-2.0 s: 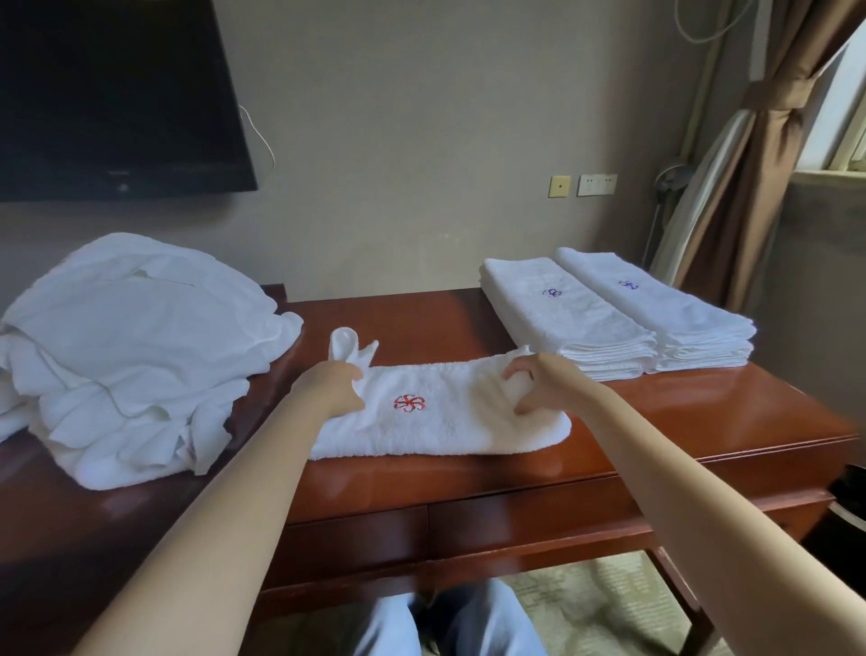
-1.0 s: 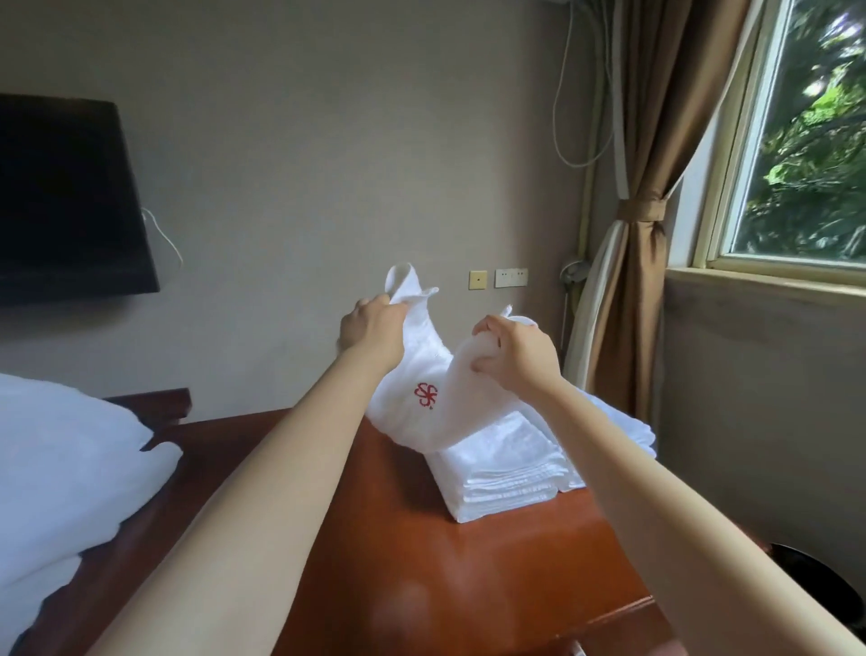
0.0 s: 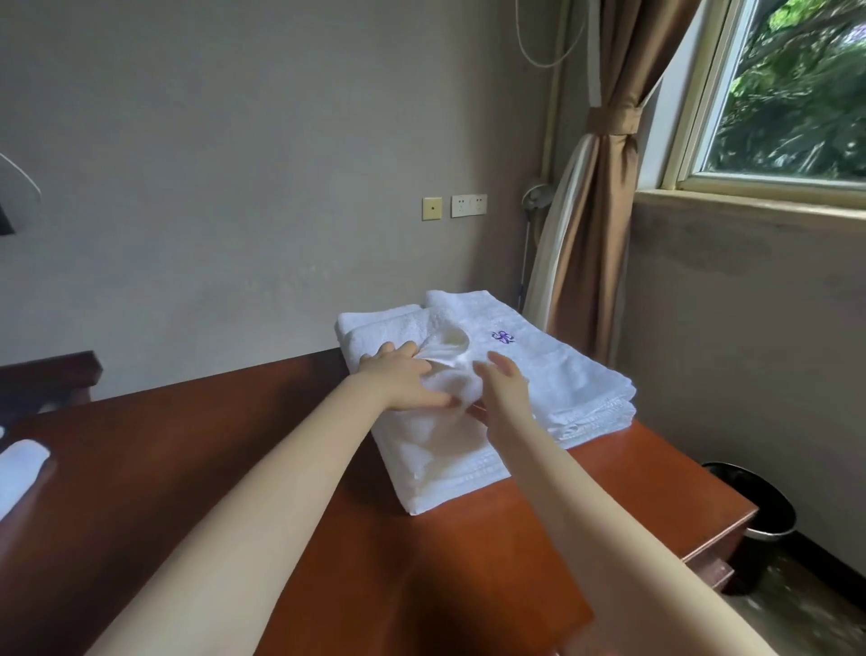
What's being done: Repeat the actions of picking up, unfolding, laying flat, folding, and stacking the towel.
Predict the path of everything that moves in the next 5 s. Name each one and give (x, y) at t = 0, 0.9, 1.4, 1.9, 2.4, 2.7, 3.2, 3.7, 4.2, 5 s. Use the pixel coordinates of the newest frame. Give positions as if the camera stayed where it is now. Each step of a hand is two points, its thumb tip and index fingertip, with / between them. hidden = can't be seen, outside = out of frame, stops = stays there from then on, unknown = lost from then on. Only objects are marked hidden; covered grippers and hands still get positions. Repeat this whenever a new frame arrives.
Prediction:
white towel with red flower logo: (440, 385) (455, 389) (426, 372) (423, 393) (420, 399) (418, 398) (416, 380) (419, 366) (425, 364) (419, 358)
left hand: (457, 399)/(434, 382) (435, 398)/(427, 423) (388, 287)/(411, 287) (363, 280)/(364, 268) (351, 313)/(341, 299) (351, 323)/(350, 321) (393, 340)/(372, 334) (435, 401)/(422, 381) (403, 391)/(373, 399) (408, 404)/(396, 405)
right hand: (475, 368)/(482, 352) (495, 396)/(512, 364) (426, 323)/(448, 275) (413, 297)/(420, 294) (416, 300)/(419, 290) (415, 306)/(415, 294) (432, 327)/(439, 319) (465, 384)/(469, 356) (496, 384)/(507, 377) (490, 402)/(498, 363)

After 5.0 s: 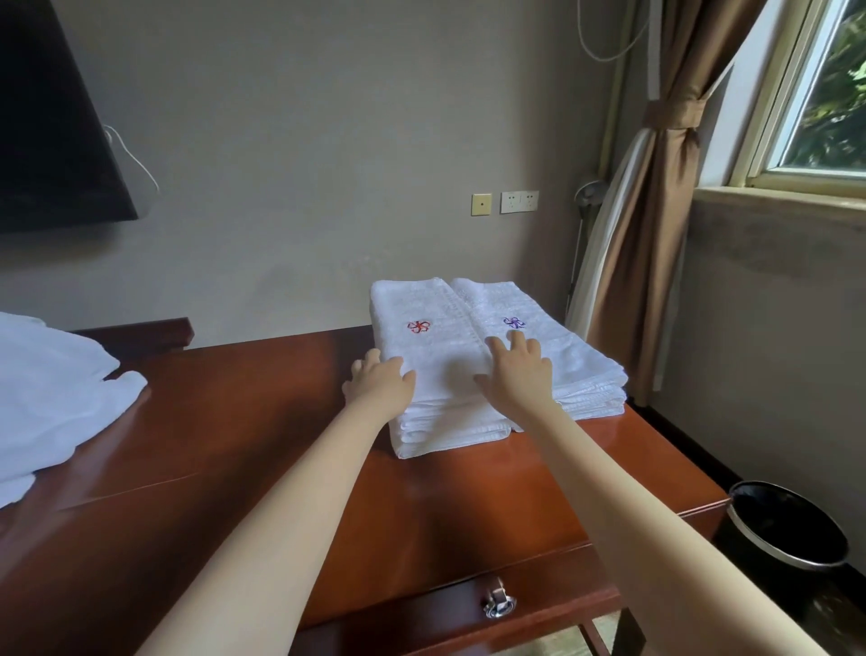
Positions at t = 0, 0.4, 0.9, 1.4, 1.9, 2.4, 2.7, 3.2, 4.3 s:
white towel with red flower logo: (47, 379) (47, 379) (47, 379) (47, 379) outside outside outside (27, 443) (175, 471)
left hand: (405, 367)/(399, 368) (299, 356)/(306, 369) outside/(2, 496) outside outside outside outside (178, 423)/(182, 430) (219, 505)/(209, 533)
right hand: (478, 373)/(491, 340) (364, 375)/(361, 378) (88, 456)/(96, 455) (58, 441)/(78, 420) outside outside (21, 339)/(14, 351) (271, 387)/(255, 384) (276, 467)/(296, 493)

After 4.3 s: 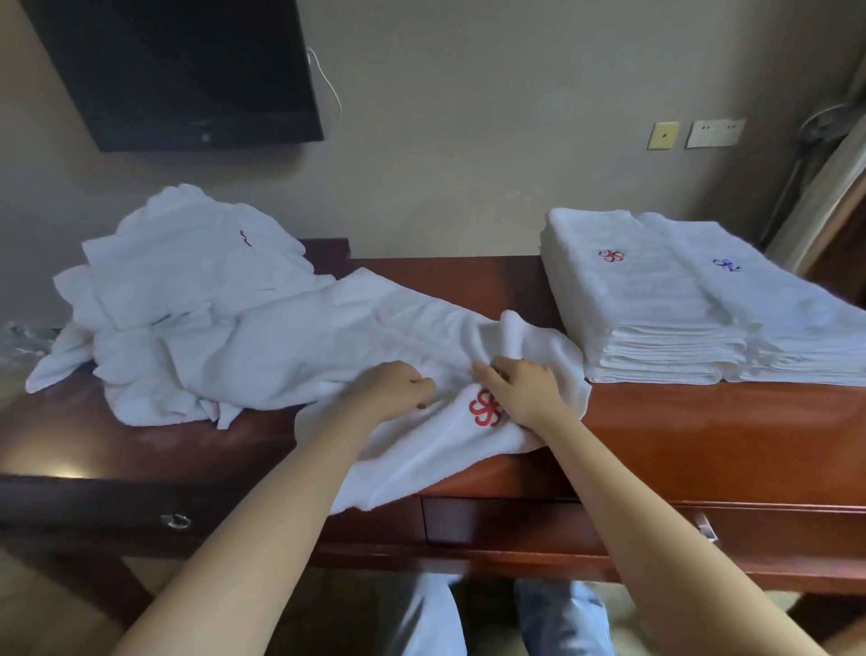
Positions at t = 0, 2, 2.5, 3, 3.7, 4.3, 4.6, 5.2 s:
white towel with red flower logo: (392, 349) (475, 392) (475, 425) (457, 436) (488, 455) (472, 390) (442, 324) (447, 331)
left hand: (426, 385)/(414, 406) (429, 169)/(460, 195) (457, 284)/(455, 265) (422, 268)/(425, 263) (412, 349)/(385, 338) (296, 123)/(292, 161) outside outside
right hand: (476, 363)/(491, 390) (524, 282)/(519, 267) (490, 241)/(486, 238) (526, 295)/(527, 297) (575, 319)/(580, 315) (672, 105)/(683, 125) outside outside

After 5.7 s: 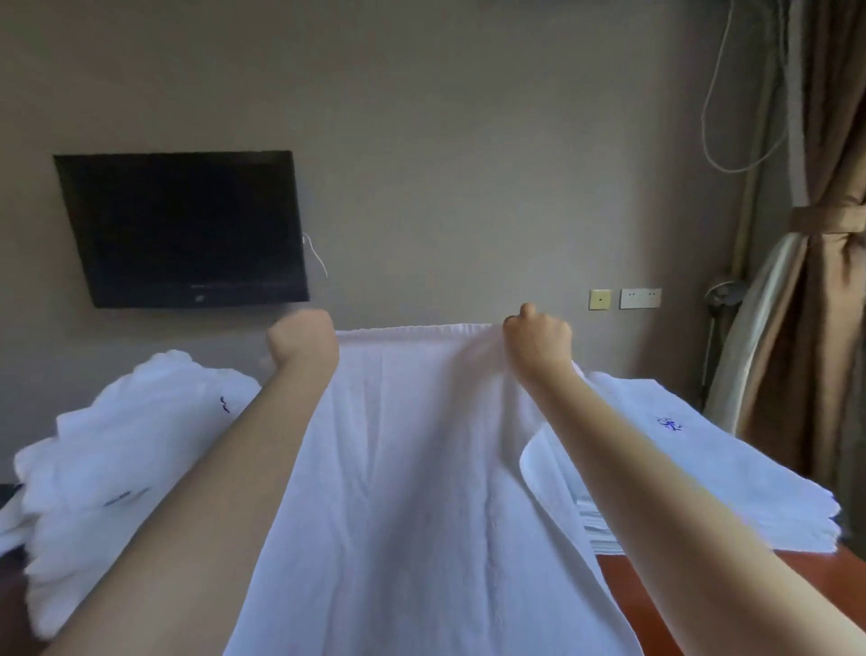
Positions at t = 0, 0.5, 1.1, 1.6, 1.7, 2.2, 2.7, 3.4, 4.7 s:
white towel with red flower logo: (426, 514) (417, 534) (408, 496) (401, 523) (405, 532) (400, 584) (397, 587) (409, 593) (387, 600)
left hand: (302, 352)/(315, 348) (330, 393)/(332, 395) (346, 386)/(346, 369) (320, 409)/(329, 409) (317, 421)/(325, 416) (307, 506)/(312, 501) (287, 515)/(301, 506) (402, 510)/(388, 483) (296, 521)/(273, 519)
right hand: (532, 341)/(518, 337) (491, 384)/(489, 383) (474, 364)/(476, 369) (471, 395)/(474, 400) (474, 405)/(475, 409) (495, 489)/(492, 488) (485, 491)/(487, 498) (449, 505)/(460, 486) (372, 519)/(374, 497)

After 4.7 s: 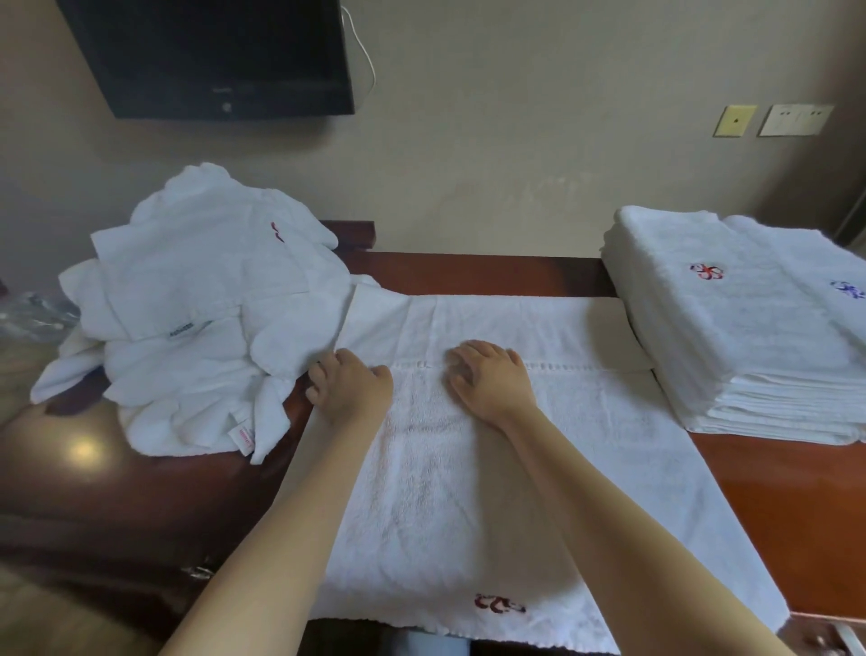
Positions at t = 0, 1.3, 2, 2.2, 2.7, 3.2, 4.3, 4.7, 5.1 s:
white towel with red flower logo: (467, 446) (511, 447) (489, 416) (489, 416) (489, 416) (464, 410) (488, 375) (502, 442) (491, 472)
left hand: (369, 367)/(345, 361) (491, 360)/(472, 343) (470, 308)/(462, 292) (479, 317)/(462, 297) (467, 314)/(470, 295) (417, 303)/(410, 293) (376, 232)/(373, 232) (362, 287)/(361, 288) (362, 395)/(360, 389)
right hand: (453, 371)/(453, 348) (608, 370)/(606, 373) (506, 312)/(501, 292) (523, 314)/(538, 299) (497, 309)/(496, 291) (503, 309)/(508, 292) (592, 228)/(600, 232) (617, 288)/(623, 283) (620, 409)/(624, 402)

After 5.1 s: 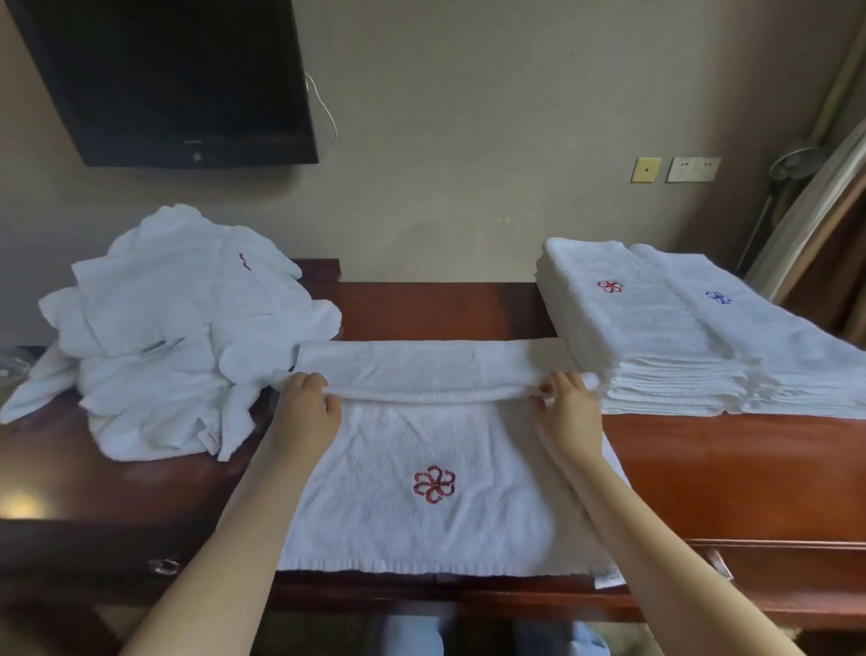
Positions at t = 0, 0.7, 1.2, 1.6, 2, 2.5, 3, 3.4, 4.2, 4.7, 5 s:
white towel with red flower logo: (433, 453) (433, 450) (439, 452) (439, 452) (439, 452) (439, 452) (439, 452) (439, 452) (451, 392) (439, 388) (433, 391)
left hand: (322, 399)/(320, 395) (306, 414)/(312, 429) (458, 387)/(454, 370) (462, 398)/(447, 372) (406, 395)/(392, 384) (347, 397)/(313, 384) (417, 450)/(412, 462) (443, 485)/(429, 483) (389, 355)/(402, 355) (395, 342)/(404, 344) (399, 347)/(397, 353)
right hand: (541, 398)/(545, 392) (547, 408)/(544, 416) (518, 408)/(517, 410) (520, 421)/(530, 397) (446, 396)/(444, 381) (430, 405)/(439, 384) (465, 498)/(466, 469) (542, 561)/(516, 501) (552, 336)/(536, 338) (521, 338)/(513, 333) (512, 342)/(507, 333)

